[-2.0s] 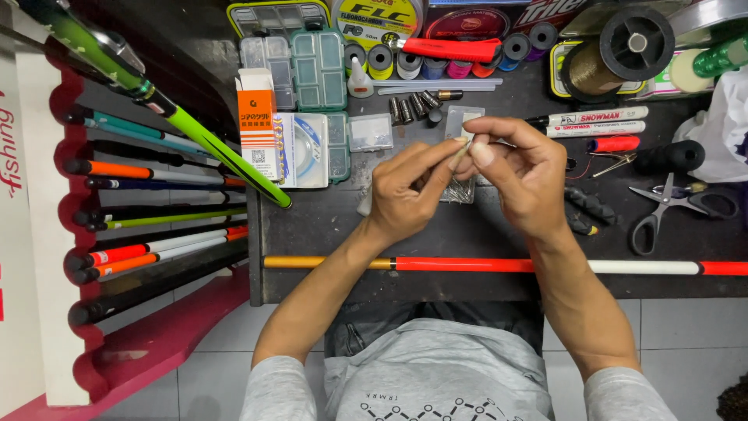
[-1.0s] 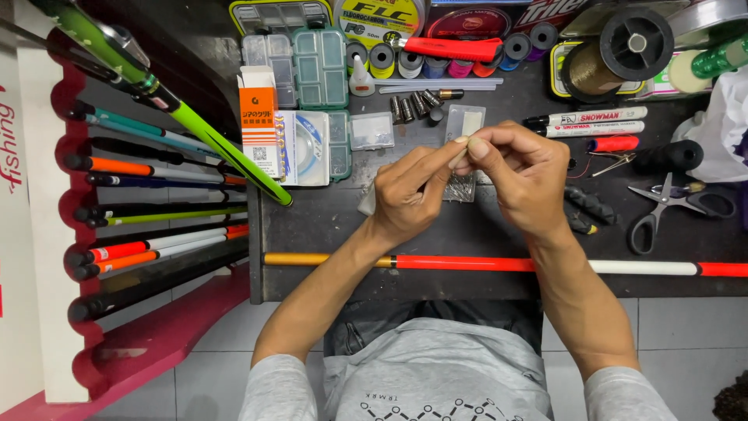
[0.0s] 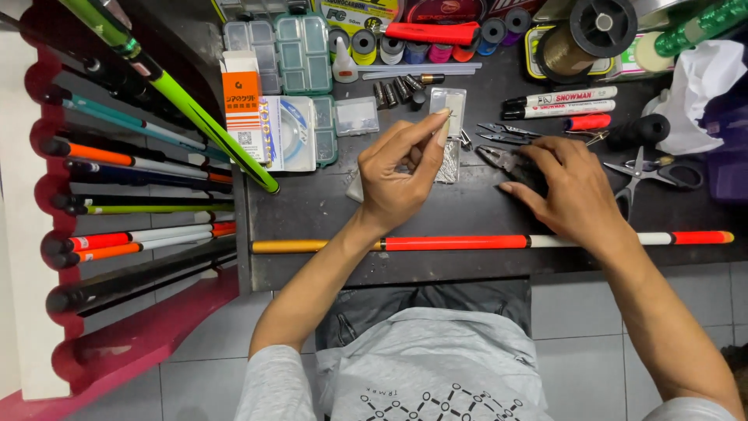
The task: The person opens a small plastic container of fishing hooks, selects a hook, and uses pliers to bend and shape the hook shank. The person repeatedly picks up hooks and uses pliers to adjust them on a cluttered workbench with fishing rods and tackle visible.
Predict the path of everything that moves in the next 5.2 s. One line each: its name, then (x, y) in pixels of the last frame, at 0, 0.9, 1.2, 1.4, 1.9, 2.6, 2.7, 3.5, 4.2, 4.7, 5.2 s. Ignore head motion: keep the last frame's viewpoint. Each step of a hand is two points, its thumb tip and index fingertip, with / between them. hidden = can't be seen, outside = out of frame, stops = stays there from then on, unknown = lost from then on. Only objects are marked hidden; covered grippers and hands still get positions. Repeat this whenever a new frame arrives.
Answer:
rusty pliers with black handles: (521, 170) (556, 231) (538, 245) (534, 249) (531, 248) (544, 240) (546, 239) (532, 259) (538, 240) (524, 251) (530, 252)
tiny metal fishing hook: (451, 112) (454, 221) (465, 236) (466, 236) (466, 235) (472, 224) (472, 222) (473, 242) (464, 232) (466, 233) (473, 234)
left hand: (442, 136)/(443, 114) (444, 229)/(442, 220) (452, 243)/(448, 238) (451, 244)/(449, 240) (448, 242)/(448, 238) (449, 228)/(463, 230) (449, 226)/(460, 230) (457, 238)/(466, 244) (448, 231)/(452, 232) (450, 228)/(456, 232) (454, 230)/(464, 235)
right hand: (506, 187)/(523, 148) (540, 223)/(582, 240) (514, 264)/(572, 265) (509, 270)/(566, 268) (510, 269)/(574, 271) (541, 238)/(600, 265) (552, 234)/(602, 264) (508, 277)/(555, 281) (536, 222)/(585, 264) (501, 268)/(554, 275) (507, 269)/(545, 273)

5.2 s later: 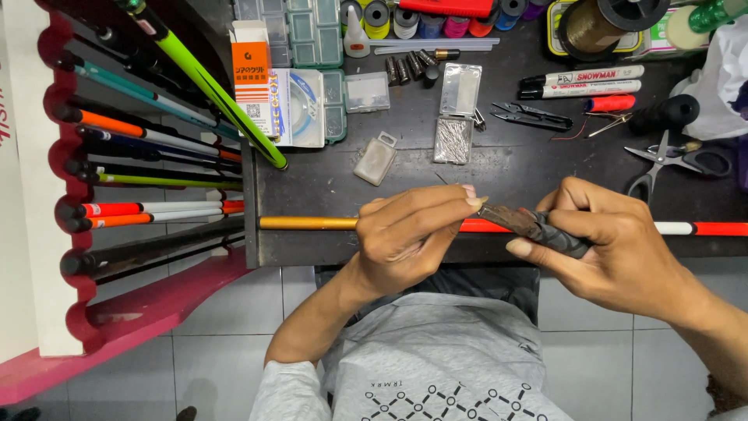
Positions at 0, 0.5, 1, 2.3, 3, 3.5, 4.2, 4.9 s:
rusty pliers with black handles: (541, 229) (546, 231) (545, 227) (520, 232) (487, 245) (503, 214) (520, 193) (521, 220)
small translucent plastic case with hang tab: (375, 160) (375, 160) (375, 160) (381, 156) (406, 244) (458, 161) (383, 148) (383, 148)
tiny metal fishing hook: (483, 208) (485, 209) (490, 213) (476, 216) (435, 242) (451, 206) (472, 158) (475, 196)
left hand: (463, 203)/(472, 206) (469, 204)/(479, 207) (482, 208)/(486, 210) (406, 166)/(385, 137) (425, 220)/(450, 214) (468, 170)/(456, 153) (450, 176)/(435, 143) (472, 203)/(469, 189)
right hand: (516, 247)/(555, 252) (517, 245)/(568, 253) (549, 238)/(538, 220) (514, 232)/(526, 247) (482, 252)/(499, 249) (475, 209)/(497, 223) (494, 201)/(552, 210) (491, 235)/(544, 250)

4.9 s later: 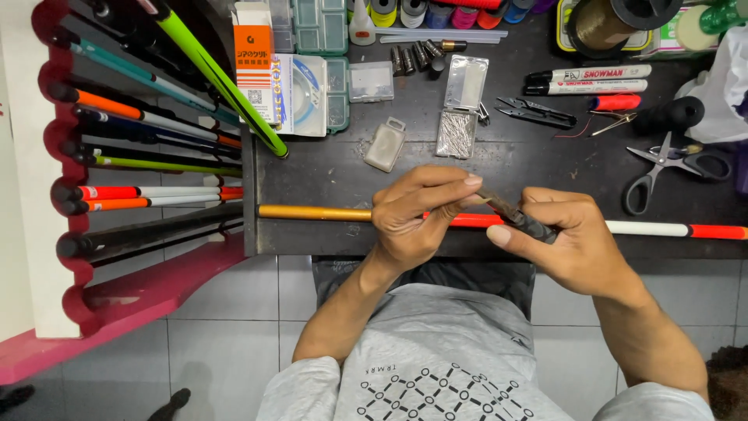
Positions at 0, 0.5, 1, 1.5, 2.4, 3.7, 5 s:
rusty pliers with black handles: (522, 219) (538, 208) (545, 194) (538, 174) (564, 60) (538, 76) (532, 71)
tiny metal fishing hook: (478, 193) (484, 196) (490, 176) (475, 154) (458, 85) hidden hidden
left hand: (475, 200)/(473, 186) (478, 199)/(479, 189) (491, 177)/(488, 166) (467, 152)/(469, 148) (450, 85)/(446, 95) (412, 107)/(402, 125) unknown
right hand: (491, 232)/(543, 249) (503, 223)/(554, 232) (519, 199)/(567, 215) (503, 167)/(565, 201) (530, 63)/(568, 78) (511, 83)/(553, 90) (506, 79)/(549, 91)

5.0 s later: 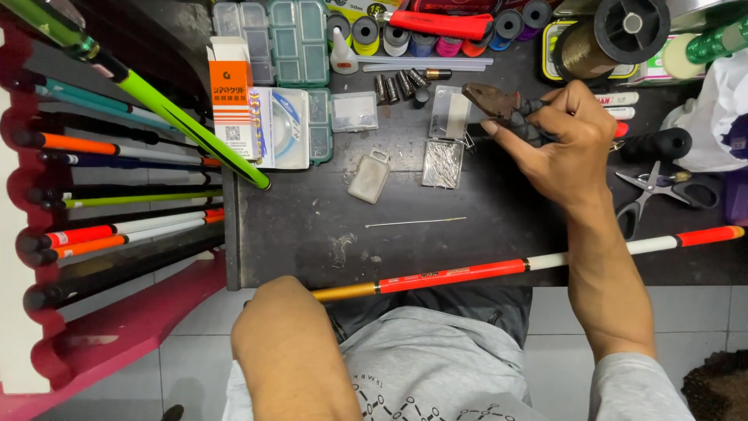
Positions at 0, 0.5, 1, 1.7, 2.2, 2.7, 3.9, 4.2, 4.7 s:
rusty pliers with black handles: (515, 113) (507, 118) (503, 116) (518, 105) (515, 115) (526, 119) (510, 225) (513, 216) (502, 228)
right hand: (489, 120)/(533, 134) (484, 124)/(525, 132) (486, 125)/(526, 133) (488, 126)/(529, 134) (487, 122)/(533, 138) (495, 126)/(528, 140) (498, 221)/(536, 213) (511, 219)/(529, 203) (490, 196)/(494, 183)

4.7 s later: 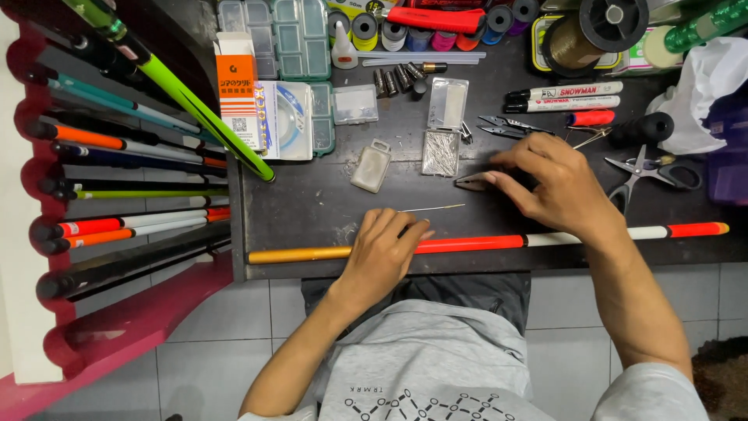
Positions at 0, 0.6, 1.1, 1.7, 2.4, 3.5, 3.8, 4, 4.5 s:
rusty pliers with black handles: (505, 180) (534, 164) stops
long thin metal needle: (421, 209) (384, 214) hidden hidden hidden hidden (439, 122) stops
left hand: (427, 238)/(426, 227) (443, 208)/(444, 211) (430, 207)/(445, 196) (438, 97)/(444, 82) (439, 103)/(443, 92) (451, 119)/(448, 139) (459, 131)/(457, 142) (453, 130)/(453, 143) (451, 130)/(448, 144)
right hand: (488, 176)/(491, 163) (439, 156)/(443, 145) (448, 152)/(442, 143) (476, 118)/(467, 108) (472, 136)/(464, 126) (470, 127)/(461, 118) (471, 126)/(464, 115) (470, 125)/(464, 115) (467, 133)/(462, 116)

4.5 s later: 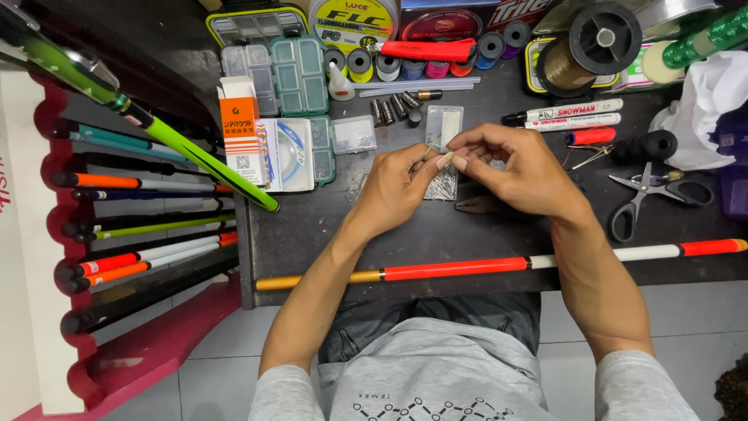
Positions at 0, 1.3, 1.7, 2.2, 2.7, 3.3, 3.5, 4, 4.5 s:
long thin metal needle: (432, 150) (435, 150) (435, 150) hidden hidden hidden hidden (511, 363) hidden
tiny metal fishing hook: (451, 156) (450, 157) (450, 157) (451, 153) (451, 153) (444, 137) (431, 128) (437, 129) (435, 122)
left hand: (440, 161)/(439, 175) (441, 159)/(437, 170) (440, 160)/(436, 174) (439, 161)/(433, 174) (439, 161)/(434, 174) (432, 147)/(442, 153) (423, 136)/(442, 132) (431, 144)/(443, 134) (426, 142)/(437, 123)
right hand: (457, 163)/(451, 146) (456, 166)/(451, 148) (455, 165)/(449, 148) (458, 163)/(452, 146) (458, 160)/(452, 147) (465, 146)/(455, 134) (491, 153)/(488, 125) (584, 359)/(538, 347) (515, 288)/(519, 293)

